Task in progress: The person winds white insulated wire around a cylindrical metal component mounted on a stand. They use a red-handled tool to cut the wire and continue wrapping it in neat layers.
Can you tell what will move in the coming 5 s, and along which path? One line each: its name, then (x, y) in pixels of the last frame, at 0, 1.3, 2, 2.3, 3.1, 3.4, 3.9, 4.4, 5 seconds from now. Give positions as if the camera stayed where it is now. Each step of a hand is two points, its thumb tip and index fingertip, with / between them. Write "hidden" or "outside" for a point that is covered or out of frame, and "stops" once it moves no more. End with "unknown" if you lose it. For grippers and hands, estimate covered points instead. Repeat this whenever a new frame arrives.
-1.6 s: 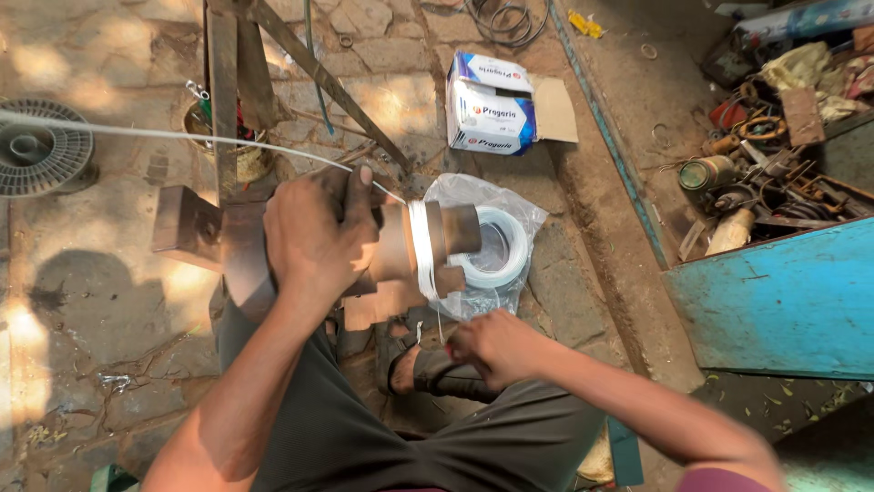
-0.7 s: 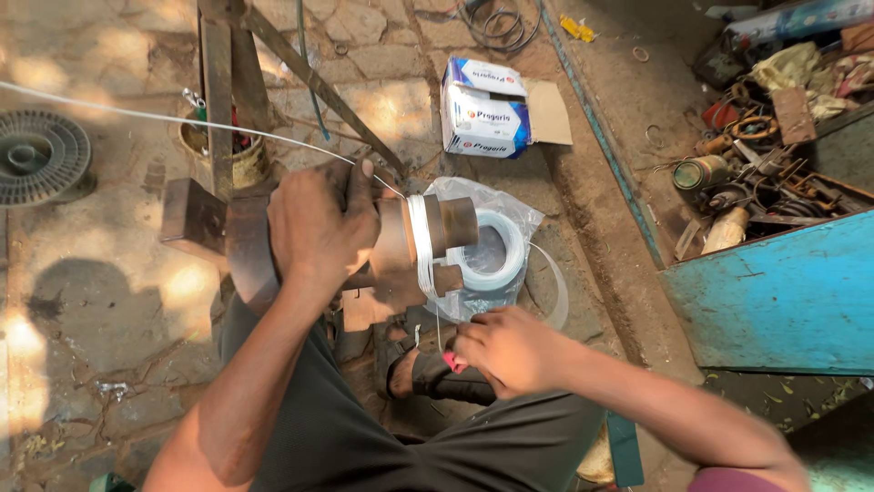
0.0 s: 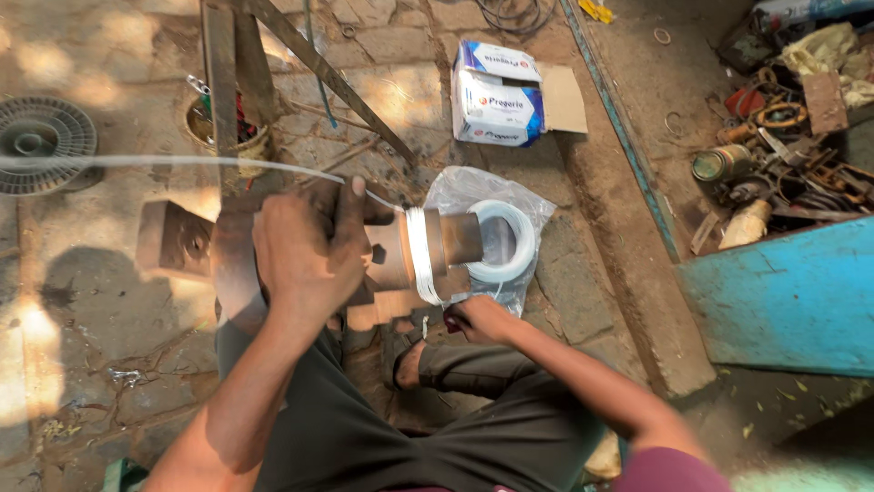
stepped cylindrical coil former: (380, 253) (289, 287) (224, 284) (225, 287) (294, 279) (269, 269) (226, 275) (246, 264) (257, 256)
small red wire tool: (449, 320) (407, 259) (396, 262) (396, 263) (372, 261) (382, 262) (402, 261) (413, 252) (415, 248)
white insulated wire winding: (419, 253) (313, 267) (268, 275) (261, 275) (272, 320) (234, 305) (269, 267) (314, 259) (324, 252)
left hand: (356, 188)/(358, 215) (341, 341)/(363, 318) (381, 327)/(371, 328) (377, 332)/(383, 313) (368, 328)/(363, 318) (376, 328)/(386, 311) (384, 334)/(383, 322) (398, 323)/(392, 307) (403, 321)/(394, 309)
right hand: (461, 329)/(455, 324) (419, 263)/(410, 250) (402, 263)/(395, 250) (399, 265)/(392, 253) (378, 267)/(373, 252) (387, 264)/(382, 254) (407, 261)/(403, 251) (416, 253)/(411, 244) (418, 249)/(414, 239)

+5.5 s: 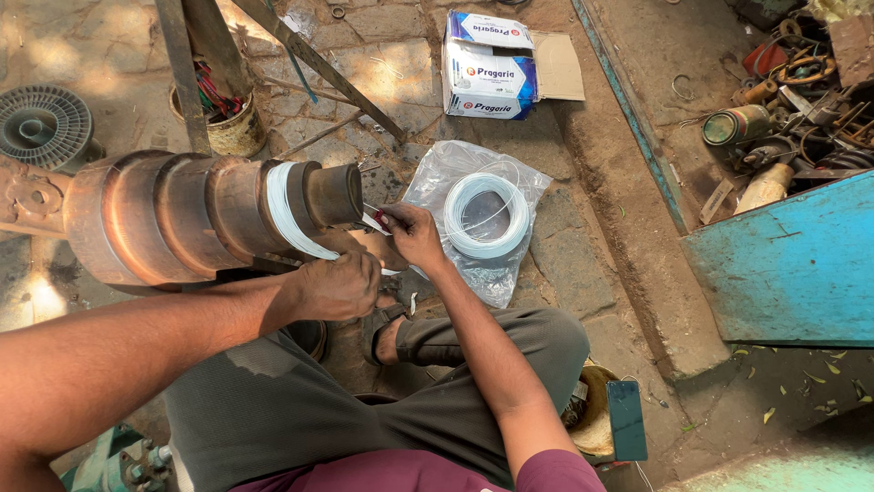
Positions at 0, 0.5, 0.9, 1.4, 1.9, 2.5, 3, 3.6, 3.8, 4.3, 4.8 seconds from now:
stepped cylindrical coil former: (202, 215) (231, 209) (249, 209) (238, 191) (276, 143) (308, 108) (308, 137) (299, 101) (298, 95) (293, 149) (294, 85)
small red wire tool: (382, 219) (391, 219) (393, 240) (395, 264) (397, 286) (388, 317) (400, 47) (402, 308) (377, 313) (388, 307) (397, 303)
white insulated wire winding: (281, 213) (307, 209) (353, 211) (383, 214) (442, 186) (402, 140) (430, 179) (415, 140) (379, 119) (442, 218) (402, 125)
left hand: (372, 300)/(355, 264) (354, 295)/(359, 285) (389, 332)/(402, 299) (258, 226)/(243, 128) (300, 177)/(284, 89) (330, 153)/(312, 70) (333, 181)/(322, 74) (313, 146)/(298, 64) (317, 143)/(291, 63) (305, 201)/(309, 93) (314, 138)/(294, 52)
right hand: (385, 218)/(381, 210) (387, 213)/(383, 207) (403, 220)/(394, 216) (415, 207)/(417, 191) (397, 282)/(395, 278) (414, 339)/(401, 309) (424, 67)/(399, 51) (412, 318)/(408, 311) (395, 328)/(386, 307) (414, 146)/(400, 138) (405, 308)/(398, 305)

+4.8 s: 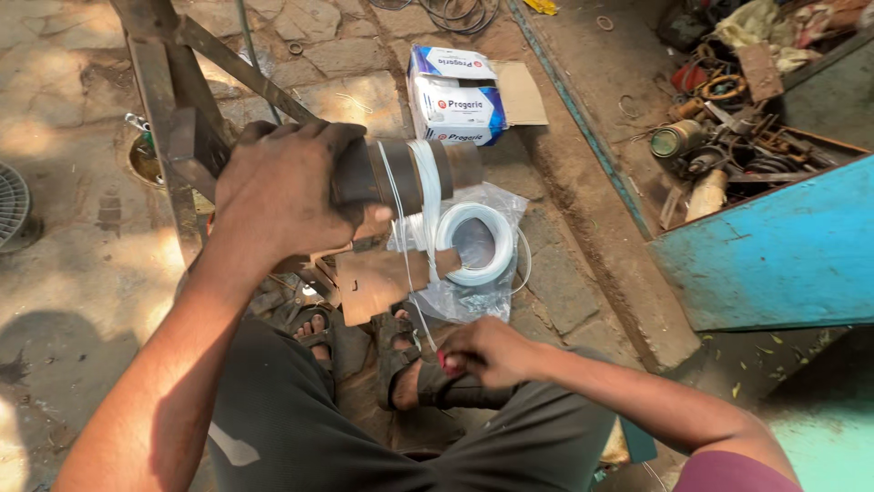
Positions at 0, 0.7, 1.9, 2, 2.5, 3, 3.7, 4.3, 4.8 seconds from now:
stepped cylindrical coil former: (355, 175) (358, 215) (334, 177) (336, 165) (365, 184) (348, 192) (362, 257) (356, 169) (366, 187)
small red wire tool: (447, 361) (386, 142) (430, 352) (449, 357) (422, 229) (422, 167) (459, 298) (478, 367) (475, 290)
white insulated wire winding: (429, 184) (430, 206) (414, 181) (411, 168) (438, 171) (408, 127) (442, 262) (435, 179) (446, 191)
left hand: (381, 224)/(351, 141) (364, 256)/(353, 153) (369, 221)/(333, 136) (370, 208)/(331, 132) (393, 233)/(366, 144) (376, 216)/(349, 119) (385, 292)/(382, 180) (395, 221)/(359, 140) (398, 236)/(363, 156)
right hand: (456, 365)/(448, 363) (391, 140)/(376, 135) (438, 356)/(432, 354) (458, 360)/(453, 357) (472, 219)/(451, 202) (441, 154)/(423, 162) (416, 200)/(403, 196) (490, 370)/(483, 367) (497, 298)/(483, 280)

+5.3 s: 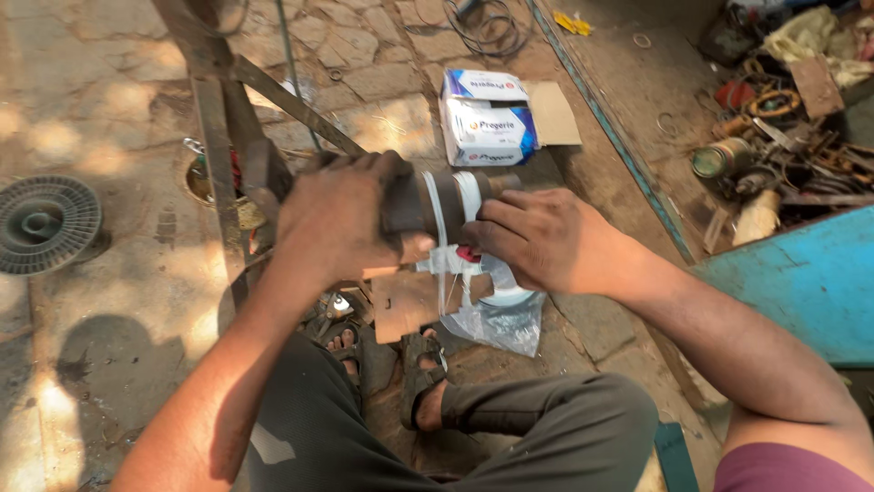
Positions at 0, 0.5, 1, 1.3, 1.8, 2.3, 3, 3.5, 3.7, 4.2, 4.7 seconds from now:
stepped cylindrical coil former: (403, 205) (404, 195) (384, 283) (445, 356) (519, 363) stops
small red wire tool: (468, 253) hidden hidden hidden hidden hidden (492, 280) (498, 283) (503, 291) (500, 300) (488, 286)
round grey slotted plastic spool: (41, 224) (41, 224) (41, 224) (41, 224) (41, 224) (15, 218) (195, 349) (347, 321) (354, 305) (401, 287) (404, 292)
white insulated wire winding: (468, 198) (466, 185) (462, 284) (532, 309) hidden hidden (655, 283) (674, 295) (690, 321) (691, 373) (658, 334)
left hand: (422, 256)/(391, 176) (423, 246)/(394, 169) (398, 345)/(381, 241) (421, 451)/(420, 329) (94, 328)/(94, 319) (3, 233)/(41, 234) (186, 383)/(172, 391) (304, 336)/(306, 331) (323, 327)/(323, 318) (375, 300)/(374, 290) (307, 338)/(313, 282)
right hand: (507, 253)/(471, 230) (497, 205)/(497, 180) (462, 296)/(449, 278) (484, 312)/(473, 297) (456, 264)/(446, 254) unknown

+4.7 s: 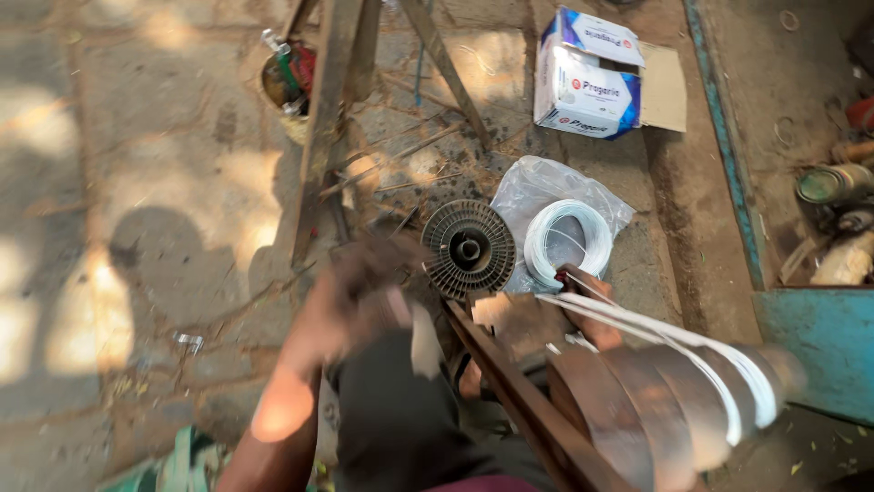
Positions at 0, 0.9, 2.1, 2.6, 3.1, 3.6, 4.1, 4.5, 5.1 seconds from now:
stepped cylindrical coil former: (655, 410) (789, 204) (699, 117) (637, 91) (674, 133) (702, 122) (712, 128) (667, 144) (674, 181)
small red wire tool: (563, 275) hidden hidden (581, 202) hidden hidden hidden hidden hidden
white insulated wire winding: (748, 376) (864, 136) (794, 122) (713, 83) (782, 134) (820, 128) (801, 142) (779, 172) (775, 207)
left hand: (415, 311)/(421, 246) (597, 238)/(537, 176) (577, 166)/(536, 111) (525, 173)/(527, 141) (559, 182)/(506, 110) (573, 181)/(521, 110) (592, 191)/(554, 104) (558, 173)/(519, 121) (540, 152)/(542, 137)
right hand: (561, 283)/(561, 272) (619, 206)/(624, 198) (612, 166)/(622, 140) (591, 206)/(587, 197) (601, 159)/(605, 143) (613, 163)/(623, 142) (621, 169)/(631, 150) (622, 181)/(631, 166) (624, 191)/(631, 182)

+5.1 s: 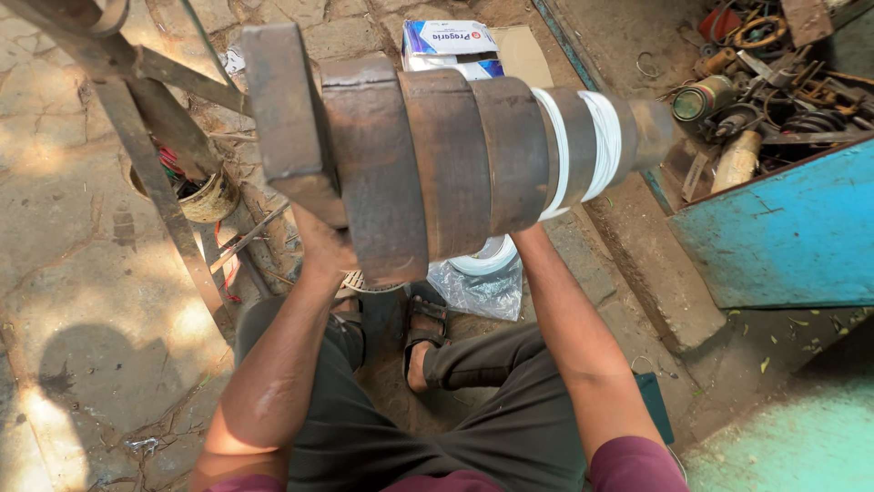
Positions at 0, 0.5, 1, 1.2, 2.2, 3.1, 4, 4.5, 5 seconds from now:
stepped cylindrical coil former: (457, 161) (438, 171) (428, 170) (443, 161) (427, 187) (420, 146) (361, 92) (370, 101) (375, 142)
small red wire tool: hidden hidden hidden hidden hidden hidden (474, 382) (571, 440) (461, 32)
white insulated wire winding: (604, 144) (599, 134) (591, 123) (599, 131) (583, 156) (590, 122) (513, 90) (515, 154) (514, 148)
left hand: (315, 178)/(347, 157) (375, 224)/(330, 177) (360, 241)/(336, 201) (369, 231)/(314, 185) (324, 224)/(314, 185) (255, 195)/(316, 171) (281, 168)/(252, 131) (306, 165)/(266, 136) (328, 207)/(301, 161)
right hand: (478, 172)/(484, 160) (471, 173)/(477, 164) (474, 200)/(479, 196) (477, 207)/(481, 196) (470, 197)/(475, 179) (461, 196)/(463, 169) (481, 380)/(485, 379) (574, 432)/(558, 427) (481, 50)/(473, 42)

